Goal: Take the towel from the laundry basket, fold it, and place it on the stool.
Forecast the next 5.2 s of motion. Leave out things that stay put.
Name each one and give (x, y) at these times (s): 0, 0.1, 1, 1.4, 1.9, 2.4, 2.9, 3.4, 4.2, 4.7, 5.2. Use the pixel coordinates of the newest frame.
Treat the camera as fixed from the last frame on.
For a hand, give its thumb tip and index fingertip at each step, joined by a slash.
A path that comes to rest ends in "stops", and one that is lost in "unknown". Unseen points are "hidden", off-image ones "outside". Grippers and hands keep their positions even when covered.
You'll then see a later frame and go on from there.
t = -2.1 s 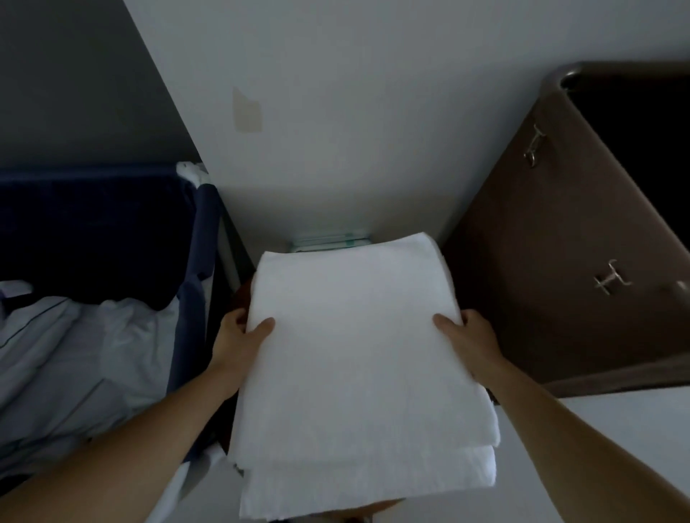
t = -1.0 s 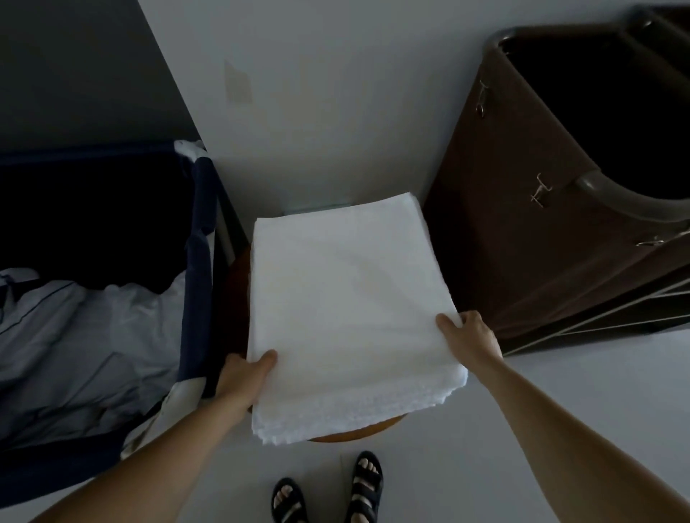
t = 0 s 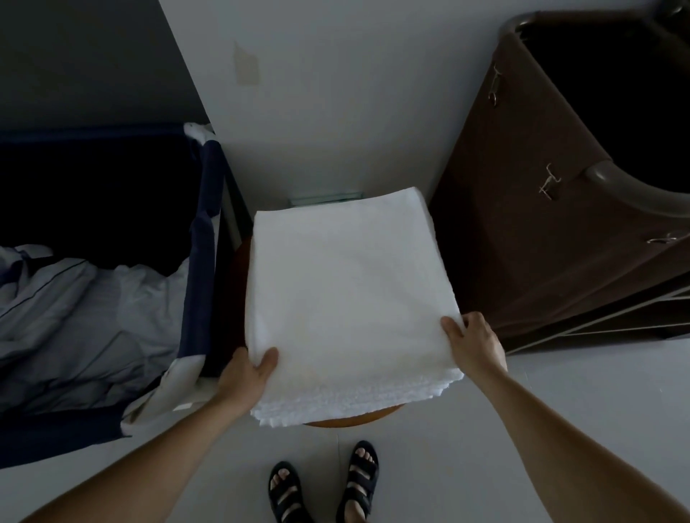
white towel: (149, 304) (149, 304) (149, 304) (149, 304) (149, 304) (149, 304) (158, 298) (32, 237) outside (327, 328) (440, 287)
left hand: (274, 348)/(256, 357) (279, 334)/(239, 320) (328, 328)/(306, 285) (233, 265)/(206, 224) (59, 272)/(38, 244) (129, 299)/(121, 281) (135, 315)/(128, 288) (80, 257)/(85, 211) outside (257, 232)/(309, 126) outside
right hand: (444, 319)/(458, 326) (432, 310)/(457, 289) (385, 325)/(398, 286) (259, 274)/(270, 226) (100, 286)/(119, 244) (166, 311)/(185, 273) (169, 311)/(179, 302) (61, 221)/(73, 210) outside (356, 125)/(381, 77) (424, 29)/outside

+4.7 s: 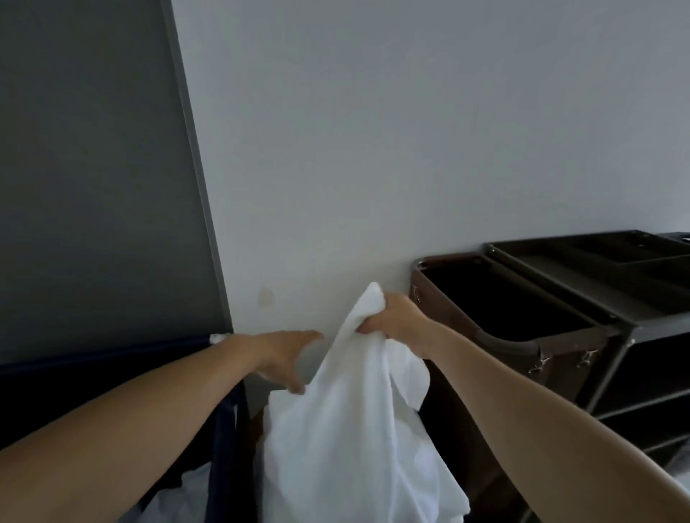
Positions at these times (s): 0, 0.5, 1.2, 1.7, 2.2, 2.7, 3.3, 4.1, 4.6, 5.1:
white towel: (361, 426) (400, 388) (352, 321) (360, 319) (372, 333) (370, 328) (367, 338) (372, 344) (370, 347) (335, 327)
left hand: (304, 394)/(325, 332) (332, 293)/(333, 282) (306, 180)/(330, 169) (278, 213)/(298, 205) (323, 223)/(307, 221) (336, 257)/(343, 241) (335, 253)/(344, 240) (293, 214)/(298, 227) (351, 242)/(363, 222) (265, 176)/(267, 183)
right hand: (355, 332)/(361, 310) (377, 301)/(361, 278) (354, 297)/(344, 269) (370, 240)/(359, 243) (375, 227)/(366, 231) (356, 202)/(356, 210) (343, 280)/(344, 238) (387, 259)/(387, 267) (348, 228)/(352, 241) (404, 284)/(399, 286)

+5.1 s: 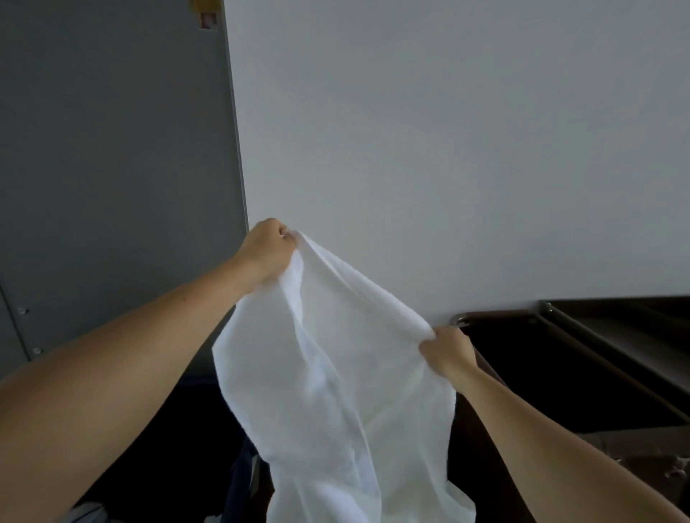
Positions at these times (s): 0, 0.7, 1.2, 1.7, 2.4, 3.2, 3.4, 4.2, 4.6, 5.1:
white towel: (340, 394) (352, 397) (386, 434) (375, 442) (367, 429) (360, 444) (364, 444) (371, 459) (372, 457) (363, 403)
left hand: (287, 235)/(287, 242) (308, 237)/(317, 240) (356, 304)/(359, 312) (373, 339)/(383, 318) (378, 333)/(387, 311) (369, 318)/(367, 330) (362, 318)/(362, 322) (376, 334)/(371, 296) (377, 320)/(372, 297) (383, 253)/(375, 263)
right hand: (429, 348)/(424, 349) (429, 338)/(427, 343) (376, 319)/(381, 316) (381, 332)/(384, 319) (392, 315)/(400, 314) (403, 325)/(403, 313) (407, 327)/(408, 333) (371, 331)/(396, 348) (399, 318)/(418, 331) (399, 254)/(409, 245)

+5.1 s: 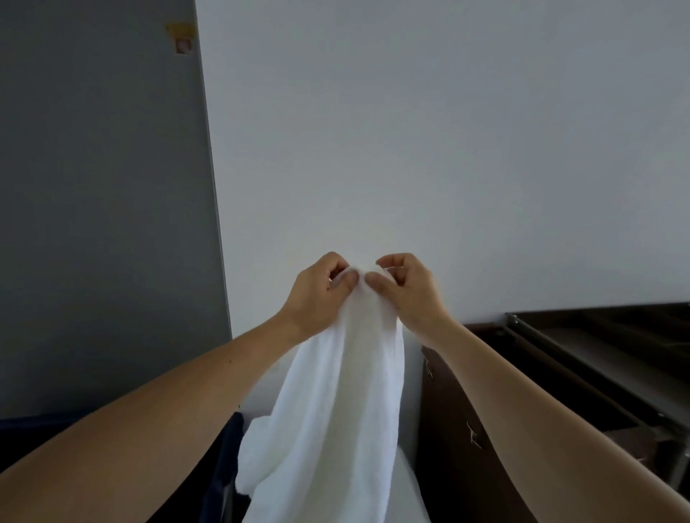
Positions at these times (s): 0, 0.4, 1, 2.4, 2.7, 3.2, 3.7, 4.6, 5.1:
white towel: (334, 421) (341, 423) (348, 380) (371, 365) (387, 374) (389, 377) (387, 382) (385, 386) (382, 375)
left hand: (353, 271)/(345, 281) (358, 285)/(355, 286) (369, 294)/(369, 308) (322, 315)/(309, 333) (316, 337)/(312, 352) (332, 370)/(328, 380) (297, 310)/(300, 306) (347, 337)/(343, 340) (253, 317)/(249, 333)
right hand: (368, 272)/(377, 264) (379, 278)/(389, 288) (390, 210)/(398, 211) (420, 191)/(427, 185) (446, 185)/(454, 181) (447, 187)/(453, 185) (474, 217)/(478, 219) (408, 215)/(415, 217) (447, 233)/(455, 236)

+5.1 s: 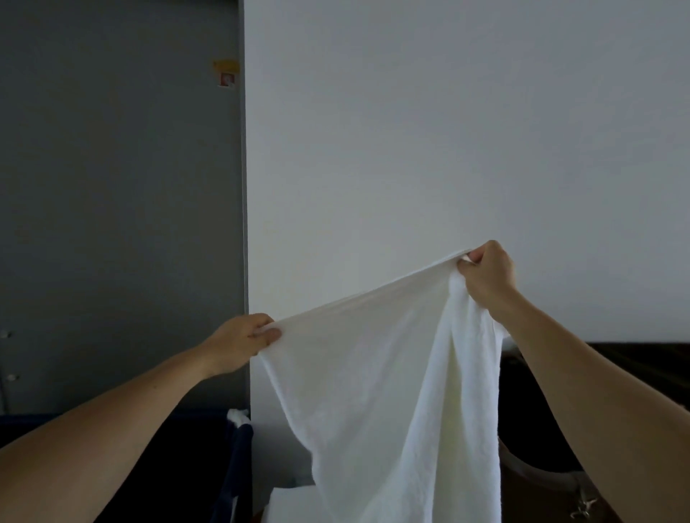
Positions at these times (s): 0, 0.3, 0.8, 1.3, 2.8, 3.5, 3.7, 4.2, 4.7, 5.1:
white towel: (399, 394) (373, 389) (378, 434) (386, 448) (359, 359) (353, 384) (354, 305) (383, 358) (374, 468) (379, 403)
left hand: (280, 330)/(275, 344) (255, 266)/(264, 273) (366, 304)/(365, 325) (375, 335)/(383, 347) (286, 239)/(287, 249) (283, 263)/(280, 276) (271, 139)/(276, 149) (276, 196)/(278, 208) (277, 312)/(278, 323) (288, 253)/(288, 265)
right hand: (465, 261)/(472, 265) (463, 270)/(472, 269) (396, 303)/(403, 302) (384, 328)/(378, 315) (450, 303)/(454, 286) (448, 326)/(466, 321) (479, 170)/(495, 168) (495, 217)/(509, 215) (484, 332)/(490, 324) (469, 277)/(478, 267)

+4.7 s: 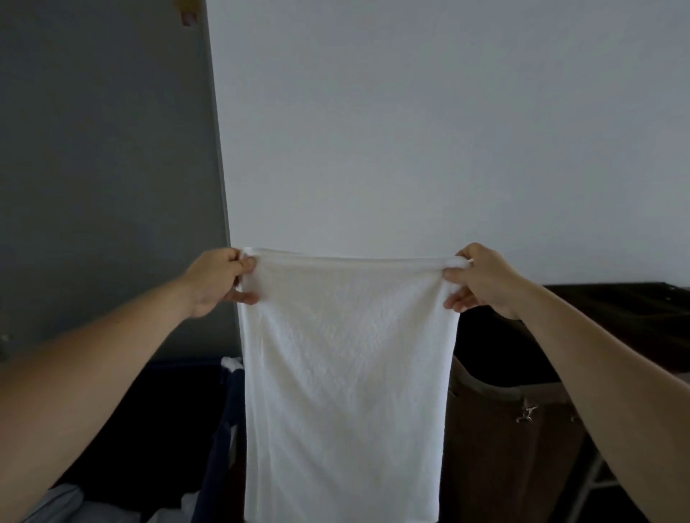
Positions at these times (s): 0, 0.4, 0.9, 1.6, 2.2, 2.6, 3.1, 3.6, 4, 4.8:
white towel: (347, 388) (352, 340) (347, 271) (350, 491) (344, 484) (341, 480) (342, 489) (339, 478) (341, 476) (341, 488)
left hand: (256, 261)/(258, 271) (264, 207)/(265, 217) (225, 171)/(228, 184) (232, 408)/(237, 414) (271, 417)/(268, 416) (274, 416)/(273, 423) (283, 445)/(258, 438) (283, 487)/(259, 474) (285, 498)/(262, 477) outside/(297, 488)
right hand: (445, 272)/(451, 265) (436, 224)/(443, 214) (465, 187)/(476, 175) (452, 384)/(461, 378) (387, 405)/(396, 401) (386, 406)/(392, 407) (383, 431)/(401, 443) (403, 472)/(429, 492) (417, 483)/(430, 489) outside/(376, 485)

